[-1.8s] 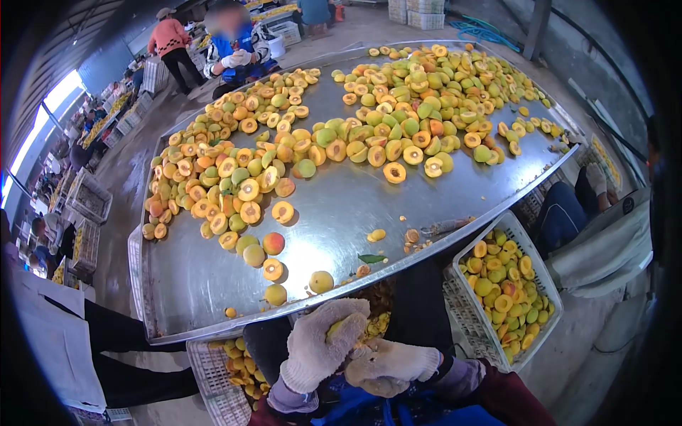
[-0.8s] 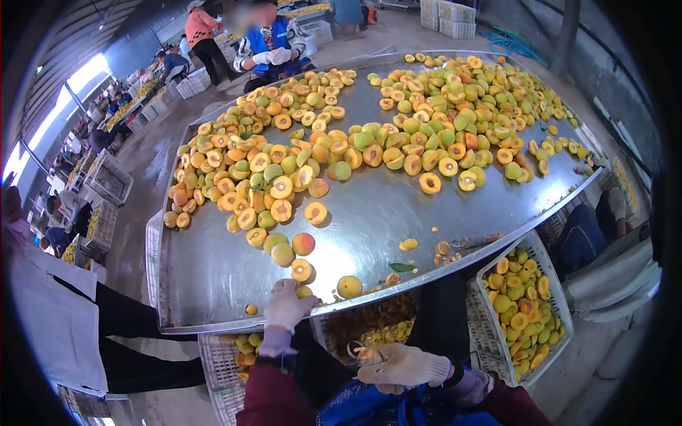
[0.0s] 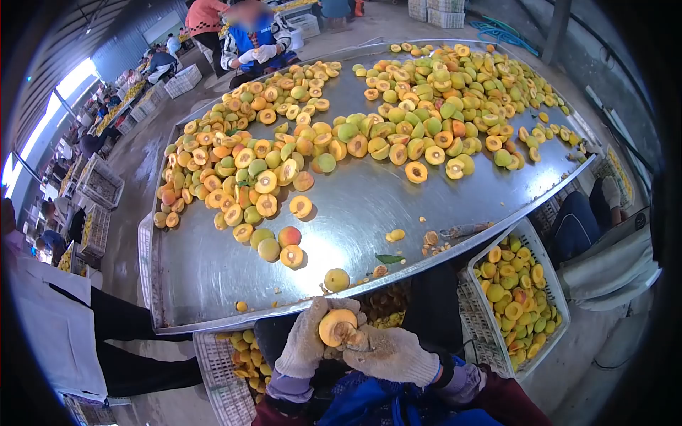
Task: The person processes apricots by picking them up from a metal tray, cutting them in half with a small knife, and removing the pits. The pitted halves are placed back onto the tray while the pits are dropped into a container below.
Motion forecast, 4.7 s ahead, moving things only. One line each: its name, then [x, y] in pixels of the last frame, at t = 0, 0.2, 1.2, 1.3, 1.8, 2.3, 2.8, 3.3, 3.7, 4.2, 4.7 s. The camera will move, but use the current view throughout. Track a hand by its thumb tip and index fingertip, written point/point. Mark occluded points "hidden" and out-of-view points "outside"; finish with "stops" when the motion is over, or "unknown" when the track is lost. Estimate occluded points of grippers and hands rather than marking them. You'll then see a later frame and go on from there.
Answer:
yellow apricot half: [338, 327] [343, 337] [351, 325] [333, 327] [336, 340] [362, 341] hidden hidden hidden [336, 335] hidden
pitting knife with pale wrapped handle: [355, 340] [359, 346] [364, 341] [366, 340] [355, 345] [368, 351] hidden hidden hidden [370, 361] [358, 342]
left hand: [315, 298]/[352, 306] [323, 309]/[355, 313] [344, 322]/[347, 303] [314, 315]/[333, 297] [302, 327]/[326, 306] [351, 328]/[361, 312] [392, 351]/[384, 335] [384, 353]/[384, 336] [391, 342]/[389, 327] [307, 309]/[333, 316] [333, 295]/[332, 282]
right hand: [348, 359]/[352, 348] [351, 369]/[353, 358] [348, 358]/[358, 337] [348, 364]/[354, 348] [342, 371]/[345, 351] [353, 374]/[367, 384] [382, 381]/[369, 392] [382, 383]/[374, 394] [384, 379]/[379, 394] [381, 391]/[376, 396] [350, 362]/[366, 368]

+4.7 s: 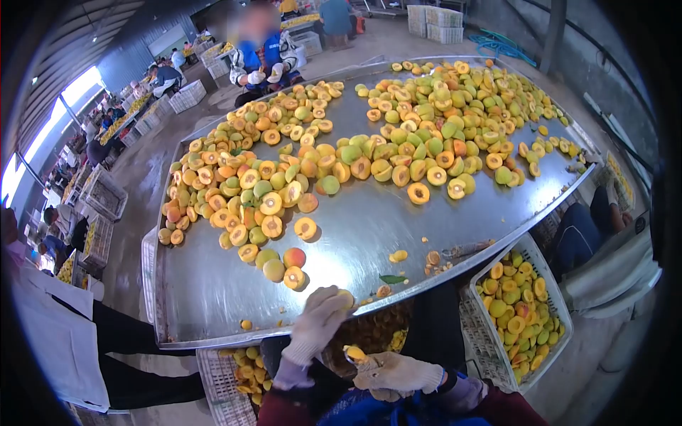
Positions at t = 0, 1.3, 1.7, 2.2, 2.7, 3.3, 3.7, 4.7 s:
yellow-green apricot half: [343, 301] [354, 346] [363, 354] [362, 347] [376, 350] [386, 352] [392, 354] hidden
pitting knife with pale wrapped handle: [362, 360] [370, 358] [373, 363] [378, 358] [381, 367] [383, 370] [385, 371] [424, 333]
left hand: [337, 315]/[337, 303] [321, 331]/[360, 319] [357, 337]/[378, 334] [357, 345]/[374, 317] [369, 341]/[377, 326] [412, 346]/[407, 332] [373, 335]/[398, 330] [437, 265]/[434, 257]
right hand: [355, 379]/[370, 385] [367, 377]/[361, 362] [364, 383]/[367, 371] [366, 378]/[369, 379] [371, 386]/[382, 395] [398, 390]/[389, 400] [393, 394]/[382, 399] [414, 350]/[425, 365]

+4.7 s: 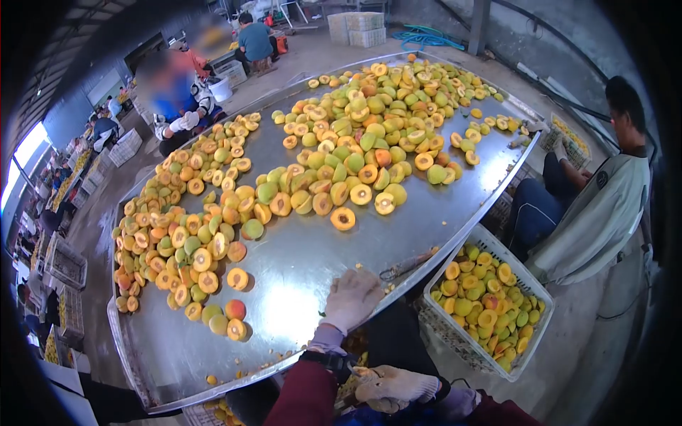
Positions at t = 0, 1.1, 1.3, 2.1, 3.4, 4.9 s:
pitting knife with pale wrapped handle: [364, 373] [384, 273] [389, 272] [387, 278] [380, 285] [379, 285]
heap of apricot halves: [286, 197] [286, 197] [314, 200] [293, 223] [286, 290] [230, 304]
left hand: [373, 292]/[370, 284] [350, 256]/[350, 241] [393, 228]/[392, 209] [350, 228]/[339, 213] [282, 215]/[270, 201] [217, 296]/[213, 286]
right hand: [357, 391]/[374, 402] [371, 283]/[373, 294] [379, 279]/[381, 292] [377, 289]/[377, 301] [369, 295]/[369, 306] [373, 303]/[366, 303]

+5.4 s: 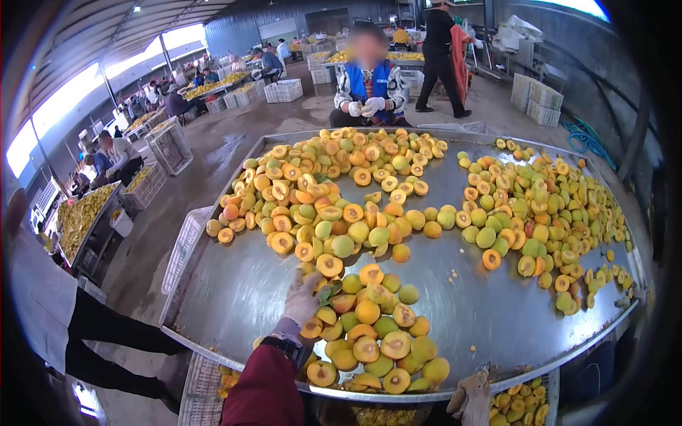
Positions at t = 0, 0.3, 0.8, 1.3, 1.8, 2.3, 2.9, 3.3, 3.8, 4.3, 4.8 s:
large yellow apricot half: hidden hidden hidden hidden hidden [331, 373] outside outside outside outside outside
pitting knife with pale wrapped handle: [482, 375] [483, 375] [482, 376] hidden hidden hidden outside outside outside outside hidden
heap of apricot halves: [370, 335] [370, 342] [402, 342] stops
left hand: [326, 289]/[315, 276] [328, 317]/[336, 304] [312, 351]/[306, 335] [310, 329]/[299, 308] unknown

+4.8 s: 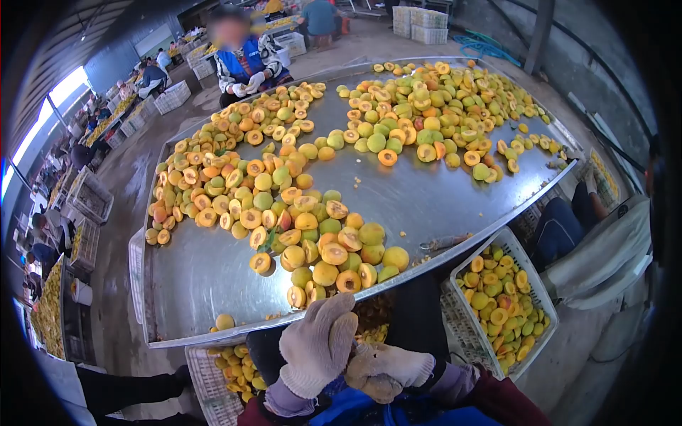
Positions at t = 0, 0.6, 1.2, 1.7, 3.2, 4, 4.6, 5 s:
large yellow apricot half: [335, 332] [336, 333] [350, 330] [356, 336] [316, 321] [330, 330] [340, 331] [345, 333]
pitting knife with pale wrapped handle: hidden hidden hidden hidden [351, 334] [340, 348] hidden hidden
left hand: [351, 319]/[343, 304] [356, 334]/[337, 303] [367, 327]/[354, 300] [367, 327]/[362, 309] [288, 310]/[313, 291] [303, 331]/[316, 300] [351, 321]/[347, 308] [360, 330]/[354, 307]
right hand: [351, 366]/[352, 378] [342, 373]/[352, 382] [356, 365]/[357, 376] [357, 372]/[355, 383] [336, 349]/[341, 351] [333, 378]/[333, 364] [350, 376]/[351, 382] [354, 375]/[353, 384]

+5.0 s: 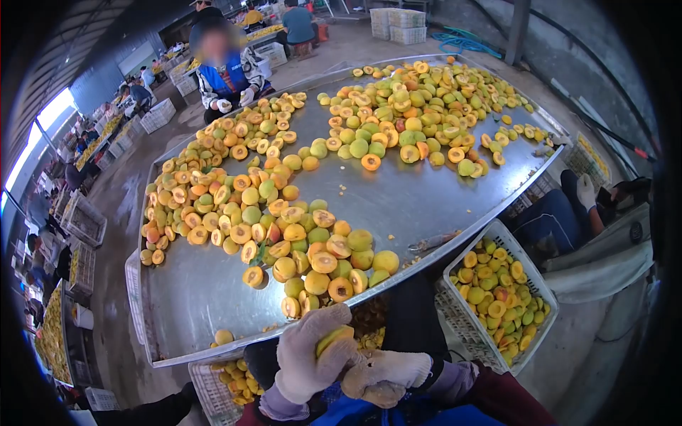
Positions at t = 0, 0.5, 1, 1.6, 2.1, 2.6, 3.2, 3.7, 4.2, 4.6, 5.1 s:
large yellow apricot half: [335, 340] [336, 342] [347, 330] [335, 325] [298, 334] [306, 325] [311, 317] [320, 326] [339, 328] [347, 325] [354, 322]
pitting knife with pale wrapped handle: hidden hidden hidden [341, 342] [347, 260] stops
pitting knife with dark handle: [433, 242] [433, 242] [433, 242] [433, 242] [433, 242] [423, 236] [341, 321] [343, 346] [355, 354] stops
left hand: [349, 336]/[341, 315] [348, 336]/[339, 317] [351, 323]/[347, 310] [310, 308]/[324, 302] [267, 316]/[293, 312] [275, 307]/[301, 304] [270, 307]/[300, 292] [293, 325]/[303, 303] [340, 320]/[332, 304] [354, 316]/[347, 300] [359, 318]/[351, 301]
right hand: [348, 380]/[348, 389] [343, 383]/[350, 392] [348, 373]/[356, 383] [333, 359]/[345, 368] [361, 256]/[372, 254] [427, 236]/[430, 231] [341, 338]/[339, 315] [333, 367]/[339, 355] [351, 373]/[352, 383] [358, 367]/[359, 379] [363, 363]/[364, 384]

